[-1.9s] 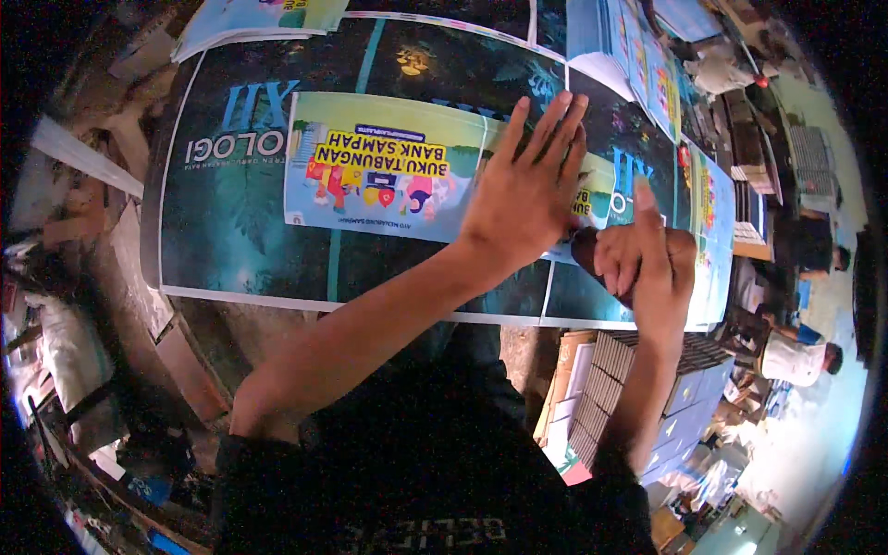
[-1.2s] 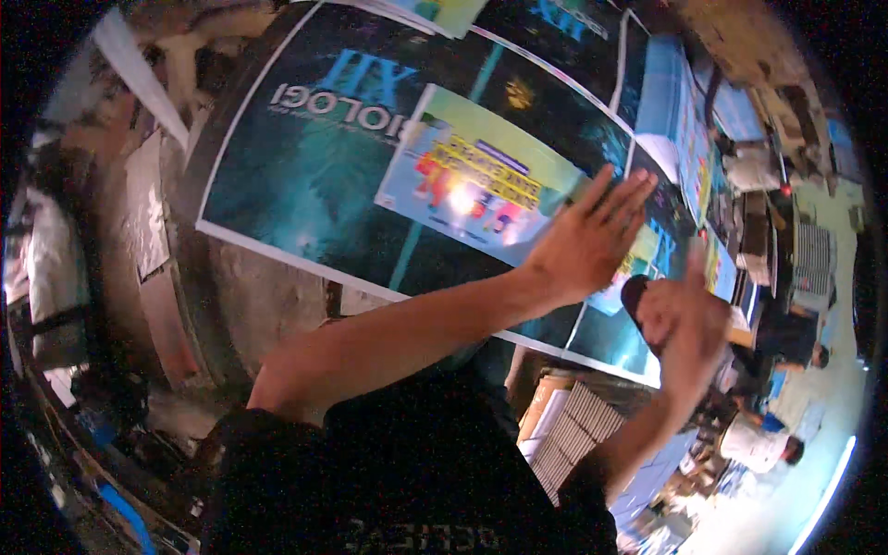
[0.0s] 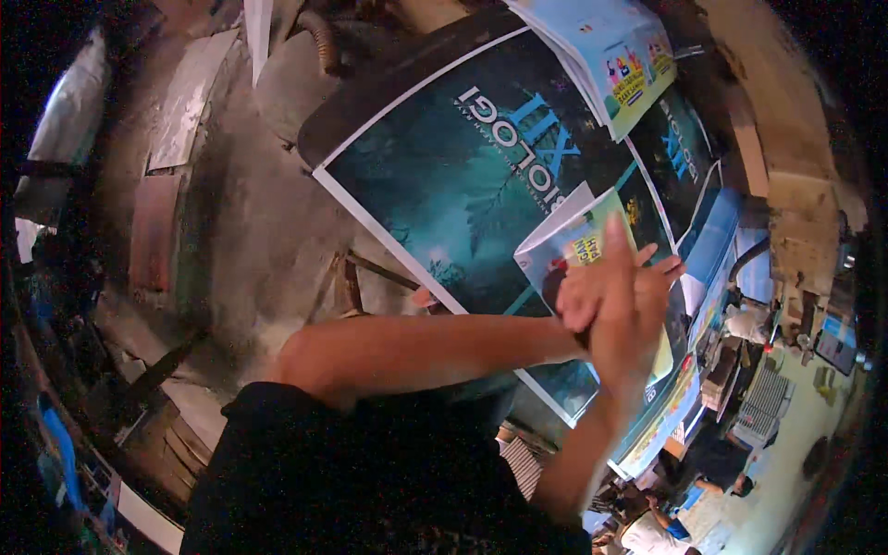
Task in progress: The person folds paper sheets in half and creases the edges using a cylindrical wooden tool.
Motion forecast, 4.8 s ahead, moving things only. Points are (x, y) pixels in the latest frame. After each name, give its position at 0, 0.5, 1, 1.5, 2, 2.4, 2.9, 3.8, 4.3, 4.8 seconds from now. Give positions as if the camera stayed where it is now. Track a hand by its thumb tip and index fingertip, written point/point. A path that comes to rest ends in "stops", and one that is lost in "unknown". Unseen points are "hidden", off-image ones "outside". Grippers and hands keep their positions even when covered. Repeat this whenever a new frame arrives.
dark cylindrical wooden tool: (565, 298) (550, 273) (525, 257) (619, 360) (630, 387) (628, 399) (658, 389) (675, 402) stops
single printed cover sheet with white back: (599, 277) (605, 271) (602, 294) (597, 285) (591, 296) (600, 300) (604, 365) (580, 376) (564, 382) (538, 376)
bunch of printed cover sheets: (566, 211) (565, 215) hidden hidden hidden hidden (659, 398) (667, 397) (656, 375) (647, 367)
left hand: (641, 324)/(663, 296) (628, 300)/(649, 268) (629, 283)/(646, 252) (633, 310)/(667, 266) (623, 308)/(650, 265) (620, 304)/(653, 261) (528, 399)/(540, 402) (556, 409)/(550, 388) (563, 395)/(553, 368) (538, 398)/(540, 364)
right hand: (633, 247)/(653, 248) (612, 210)/(635, 235) (605, 195)/(623, 214) (676, 340)/(627, 386) (677, 370)/(637, 385) (671, 387)/(651, 378) (688, 380)/(670, 378) (588, 441)/(617, 382) (596, 436)/(621, 371) (587, 437)/(607, 372)

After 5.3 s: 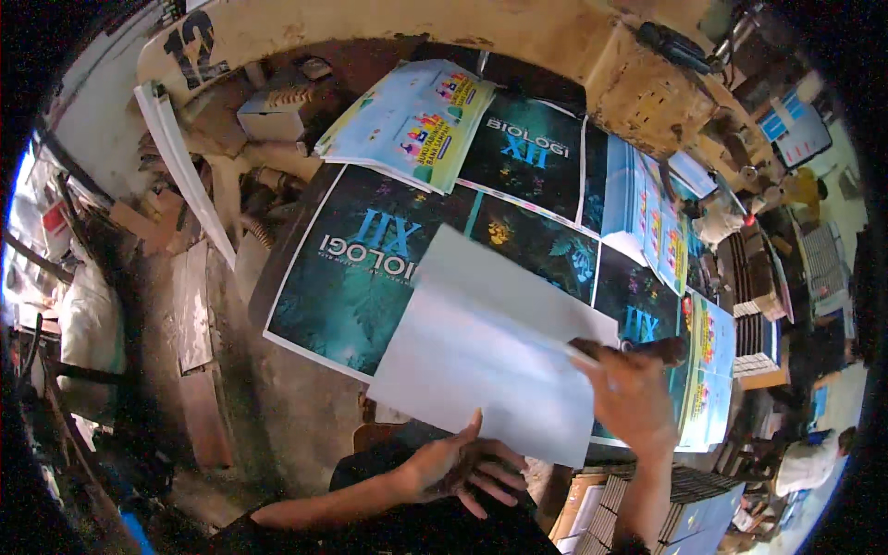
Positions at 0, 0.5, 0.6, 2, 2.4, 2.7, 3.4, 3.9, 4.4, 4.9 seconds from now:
bunch of printed cover sheets: (499, 326) (587, 268) (565, 273) (377, 110) (415, 120) stops
left hand: (481, 414)/(513, 465) (422, 308)/(469, 294) (425, 302)/(466, 300) (328, 138)/(327, 137) (409, 190)/(400, 189) (627, 252)/(602, 266) (636, 284)/(615, 296) (630, 284)/(609, 296) stops
right hand: (585, 379)/(579, 360) (635, 355)/(641, 324) (619, 343)/(625, 320) (596, 401)/(606, 381) (634, 409)/(644, 394) (588, 457)/(614, 434) (763, 205)/(779, 195) (777, 160)/(794, 151) (776, 165)/(793, 152) (785, 276)/(792, 273)

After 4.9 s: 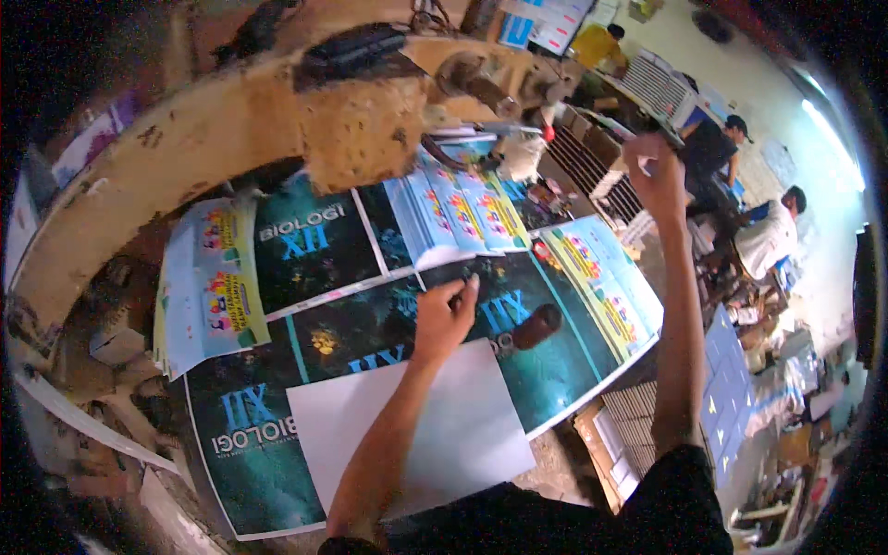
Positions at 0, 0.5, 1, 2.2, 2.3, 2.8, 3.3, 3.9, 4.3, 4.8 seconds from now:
bunch of printed cover sheets: (604, 282) (604, 282) (610, 284) (542, 518) (486, 532) (423, 508) (436, 468) (432, 454) (426, 414) (548, 289)
left hand: (471, 281)/(457, 304) (465, 277)/(453, 300) (461, 277)/(450, 304) (407, 442)/(331, 393) (374, 495)/(329, 469) (319, 500)/(307, 490) (340, 492)/(324, 487) (323, 492)/(310, 490) (292, 495)/(274, 485) (384, 439)/(314, 415)
right hand: (621, 153)/(627, 145) (594, 320)/(604, 311) (600, 317)/(605, 310) (623, 481)/(632, 475) (574, 517)/(578, 513) (553, 451)/(563, 413) (543, 403)/(538, 389) (533, 412)/(531, 406) (573, 440)/(563, 405) (531, 397)/(530, 387)

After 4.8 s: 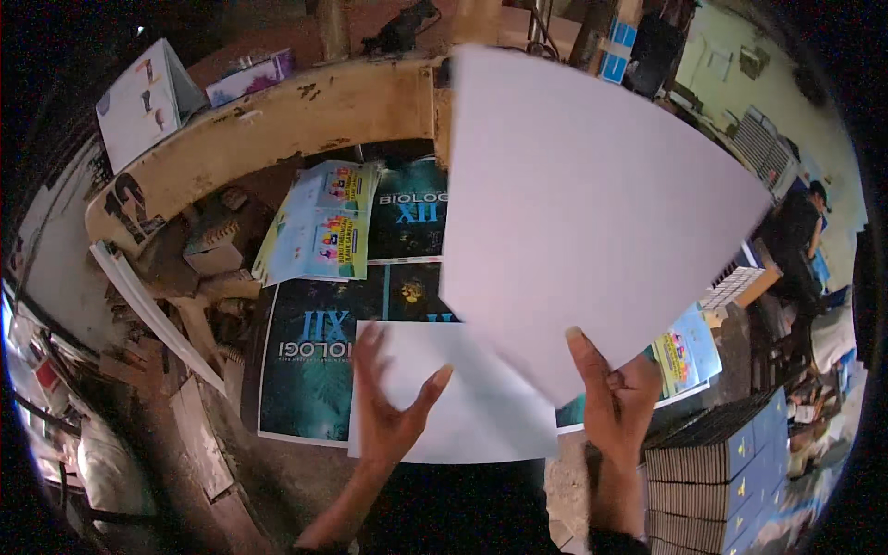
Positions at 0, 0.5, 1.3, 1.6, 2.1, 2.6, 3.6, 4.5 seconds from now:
bunch of printed cover sheets: (583, 222) (458, 366) (482, 384) (482, 405) (464, 386) (473, 432) (470, 428) (472, 397)
left hand: (436, 370)/(386, 331) (459, 397)/(449, 314) (334, 401)/(318, 375) (353, 421)/(336, 387) (352, 404)/(337, 379) (355, 453)/(373, 438) (376, 445)/(361, 409) (482, 380)/(472, 304)
right hand: (569, 352)/(571, 342) (523, 376)/(485, 348) (584, 375)/(582, 347) (581, 405)/(581, 381) (579, 387)/(587, 364) (578, 443)/(567, 423) (548, 444)/(562, 403) (533, 407)/(553, 367)

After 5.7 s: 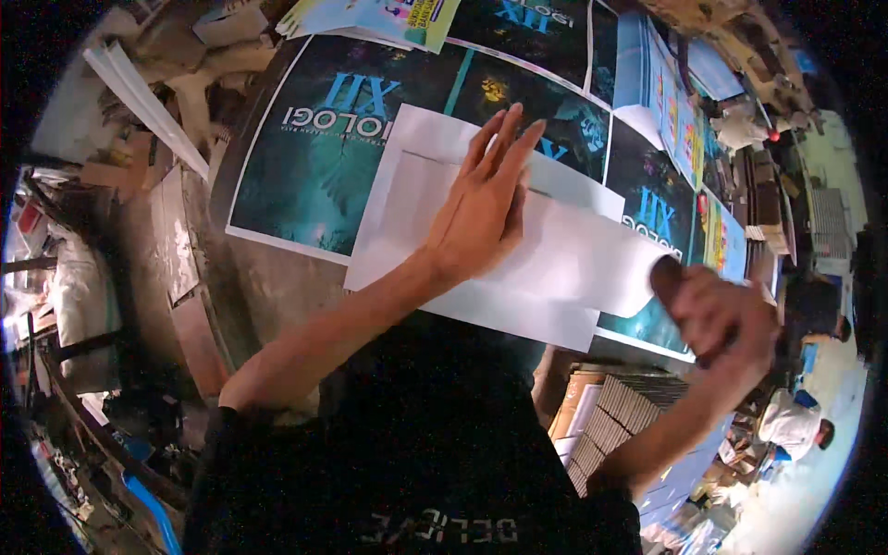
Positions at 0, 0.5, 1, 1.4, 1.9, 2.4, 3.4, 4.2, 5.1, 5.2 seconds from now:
dark cylindrical wooden tool: (685, 305) (546, 289) (571, 303) (615, 292) (672, 306) (641, 304) (581, 263) (481, 237) (440, 225) (445, 214)
bunch of printed cover sheets: (527, 236) (507, 228) (519, 229) (528, 206) (509, 206) (508, 235) (532, 217) (536, 180) (517, 169) (508, 171)
left hand: (521, 187)/(541, 126) (544, 208)/(549, 149) (573, 225)/(592, 171) (566, 207)/(589, 155) (601, 220)/(611, 173) (613, 241)/(627, 195) (643, 252)/(651, 200) (616, 211)/(604, 158) (577, 185)/(560, 134) (572, 180)/(557, 129)
right hand: (767, 285)/(719, 322) (579, 248)/(555, 257) (589, 257)/(572, 295) (658, 255)/(626, 304) (691, 251)/(653, 302) (675, 265)/(643, 316) (672, 243)/(671, 240) (526, 177)/(572, 150) (474, 139)/(497, 125) (472, 136)/(498, 127)

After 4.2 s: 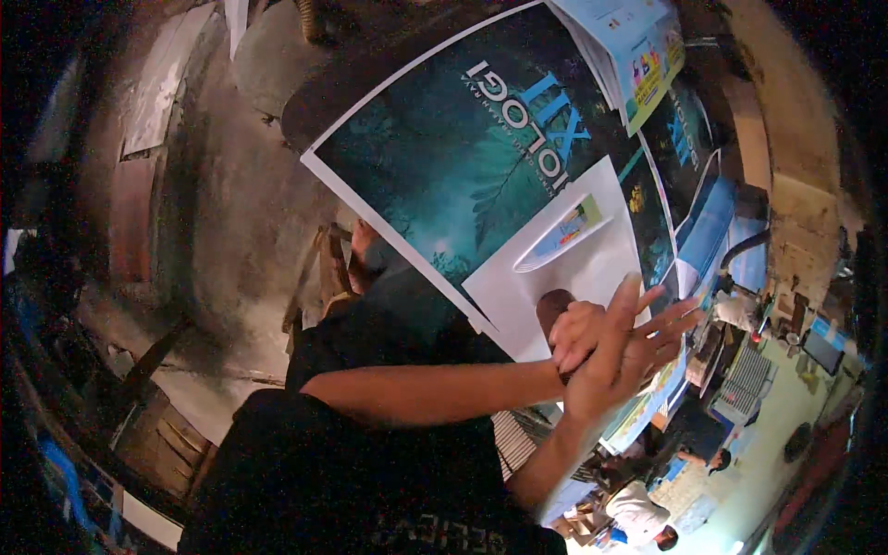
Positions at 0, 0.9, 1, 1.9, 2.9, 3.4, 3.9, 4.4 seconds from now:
dark cylindrical wooden tool: (563, 327) (562, 317) (582, 320) (608, 310) (657, 389) stops
bunch of printed cover sheets: (604, 284) (606, 275) (595, 269) (601, 270) (558, 311) (628, 376) (621, 305) (595, 303)
left hand: (646, 350)/(664, 310) (643, 326)/(658, 283) (641, 319)/(658, 275) (632, 319)/(651, 264) (499, 295)/(533, 216) (545, 285)/(563, 186) (557, 228)/(556, 184) (539, 251)/(549, 227)
right hand: (628, 308)/(656, 298) (634, 271)/(639, 256) (639, 272)/(645, 265) (687, 288)/(643, 297) (616, 419)/(647, 403) (622, 449)/(652, 428) (624, 376)/(640, 351) (604, 358)/(622, 339)

